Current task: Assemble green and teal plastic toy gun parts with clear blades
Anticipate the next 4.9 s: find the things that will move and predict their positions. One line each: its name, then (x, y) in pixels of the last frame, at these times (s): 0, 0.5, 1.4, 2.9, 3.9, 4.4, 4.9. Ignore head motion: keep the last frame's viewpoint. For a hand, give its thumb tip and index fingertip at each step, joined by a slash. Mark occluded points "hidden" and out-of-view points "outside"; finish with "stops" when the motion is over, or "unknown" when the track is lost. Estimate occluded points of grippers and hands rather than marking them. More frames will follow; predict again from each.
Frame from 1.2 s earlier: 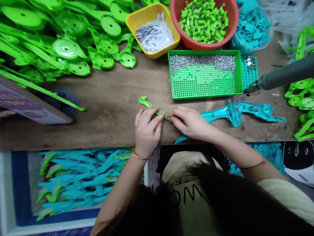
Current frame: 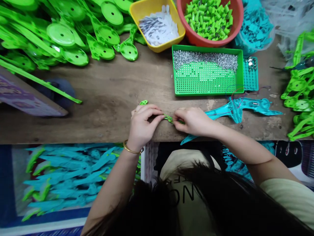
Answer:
left hand: (164, 115)/(163, 115) (164, 114)/(163, 114) (164, 114)/(162, 114) (175, 131)/(182, 124) (174, 130)/(181, 124) (180, 131)/(186, 124) (180, 130)/(187, 124)
right hand: (176, 121)/(175, 123) (178, 120)/(178, 121) (177, 120)/(177, 122) (189, 130)/(183, 129) (194, 119)/(194, 120) (196, 120)/(195, 122) (199, 124)/(198, 125)

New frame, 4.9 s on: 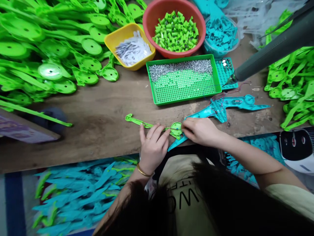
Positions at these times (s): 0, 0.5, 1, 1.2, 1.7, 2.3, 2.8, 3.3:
green plastic arm half with wire channel: (153, 127) (153, 127) (154, 127) (154, 127) (158, 124) stops
left hand: (166, 138)/(172, 131) (166, 138)/(172, 131) (182, 139)/(176, 129) (181, 139)/(175, 130) (193, 135)/(187, 121) (192, 135)/(188, 121) (192, 135)/(189, 122) (191, 137)/(185, 124)
right hand: (183, 129)/(184, 130) (185, 122)/(187, 124) (185, 122)/(186, 124) (185, 122)/(187, 123) (188, 126)/(188, 126) (194, 117)/(195, 119) stops

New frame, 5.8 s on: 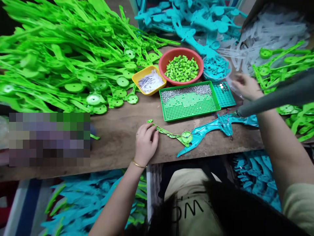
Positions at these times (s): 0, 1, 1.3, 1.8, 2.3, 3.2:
clear curved plastic blade: (235, 88) (305, 77) (177, 127) (159, 136) (165, 138) (165, 139)
left hand: (158, 133)/(158, 127) (150, 133)/(150, 124) (149, 128)/(151, 121) (145, 128)/(150, 122) (152, 127)/(149, 123) (151, 127)/(148, 122)
right hand: (228, 83)/(231, 77) (291, 95)/(290, 87) (187, 146)/(183, 133) (172, 145)/(164, 139) (175, 147)/(172, 137) (177, 144)/(176, 134)

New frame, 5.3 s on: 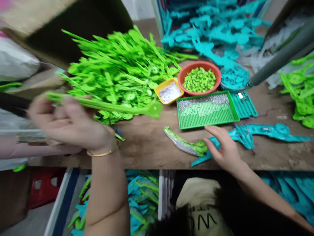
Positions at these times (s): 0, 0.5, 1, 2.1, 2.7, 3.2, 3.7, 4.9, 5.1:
green plastic arm half with wire channel: (184, 142) (184, 142) (184, 143) (183, 144) (180, 142) (176, 142) (175, 147) (174, 153) (175, 153)
teal plastic toy body with wires: (244, 135) (244, 135) (244, 135) (244, 135) (244, 135) (244, 133) (243, 132) (245, 132) (250, 132)
clear curved plastic blade: (182, 146) (182, 146) (182, 146) (182, 147) (183, 148) (174, 147) (175, 152) (173, 157) (185, 158)
green plastic arm cover half: (108, 107) (189, 133) (185, 140) (184, 142) (181, 140) (176, 141) (175, 145) (174, 151) (175, 151)
left hand: (100, 103)/(87, 100) (163, 125)/(159, 123) (166, 132)/(165, 130) (169, 132)/(166, 129) (185, 141)/(174, 136) (185, 144)/(172, 137) (167, 138)/(167, 139) (183, 153)/(181, 151) (184, 155)/(182, 150)
right hand: (204, 144)/(201, 131) (205, 150)/(201, 136) (200, 155)/(197, 142) (195, 156)/(194, 144) (195, 156)/(195, 143) (181, 150)/(190, 147) (184, 154)/(192, 151) (186, 158)/(184, 154) (194, 162)/(193, 153)

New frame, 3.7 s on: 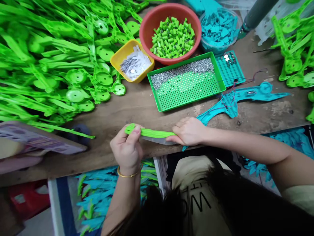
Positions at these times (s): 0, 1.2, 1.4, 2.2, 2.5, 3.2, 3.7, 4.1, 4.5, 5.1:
green plastic arm half with wire channel: (154, 134) (152, 142) (154, 142) (156, 141) (155, 141) (146, 157) (150, 154) (149, 151) (152, 142) (159, 125)
teal plastic toy body with wires: (229, 103) (232, 104) (237, 103) (239, 102) (242, 103) (245, 105) (245, 107) (243, 101) (239, 98) (257, 103)
clear curved plastic blade: (155, 140) (152, 147) (168, 144) hidden hidden hidden hidden hidden hidden (159, 135)
green plastic arm cover half: (154, 133) (152, 140) (154, 140) (156, 139) (155, 139) (147, 156) (150, 153) (149, 150) (152, 140) (158, 124)
left hand: (138, 128)/(139, 128) (164, 140)/(161, 139) (166, 142)/(162, 137) (184, 140)/(178, 135) (182, 139)/(177, 134) (182, 150)/(170, 132) (171, 146)/(169, 142) (170, 143)/(167, 140) (170, 137)/(165, 133) (218, 144)/(213, 143)
right hand: (166, 140)/(177, 133) (168, 145)/(166, 140) (178, 146)/(177, 136) (185, 141)/(186, 134) (189, 138)/(187, 129) (196, 137)/(194, 130) (174, 143)/(173, 141) (173, 140)/(173, 139) (173, 132)/(176, 126) (187, 112)/(203, 119)

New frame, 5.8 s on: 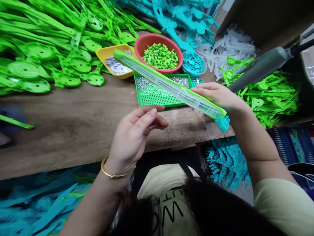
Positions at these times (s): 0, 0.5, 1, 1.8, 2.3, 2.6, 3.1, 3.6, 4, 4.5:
green plastic arm half with wire channel: (169, 84) (126, 126) (130, 121) (130, 121) hidden hidden hidden hidden hidden hidden
teal plastic toy body with wires: (201, 85) (196, 123) (191, 125) stops
clear curved plastic blade: (171, 90) (124, 132) (127, 124) (127, 124) hidden hidden hidden hidden hidden hidden
green plastic arm cover half: (170, 81) (129, 124) (140, 115) stops
second green plastic arm half with wire channel: hidden hidden hidden hidden hidden hidden (226, 88) (242, 115) (225, 119) (238, 116)
right hand: (189, 87)/(193, 101) (144, 118)/(150, 119) (210, 107)/(213, 109) (269, 141)/(269, 137) (232, 151)/(221, 155) (213, 147)/(202, 147) (210, 139)/(201, 141) (233, 137)/(228, 136) (229, 135)/(223, 135) (234, 125)/(230, 122)

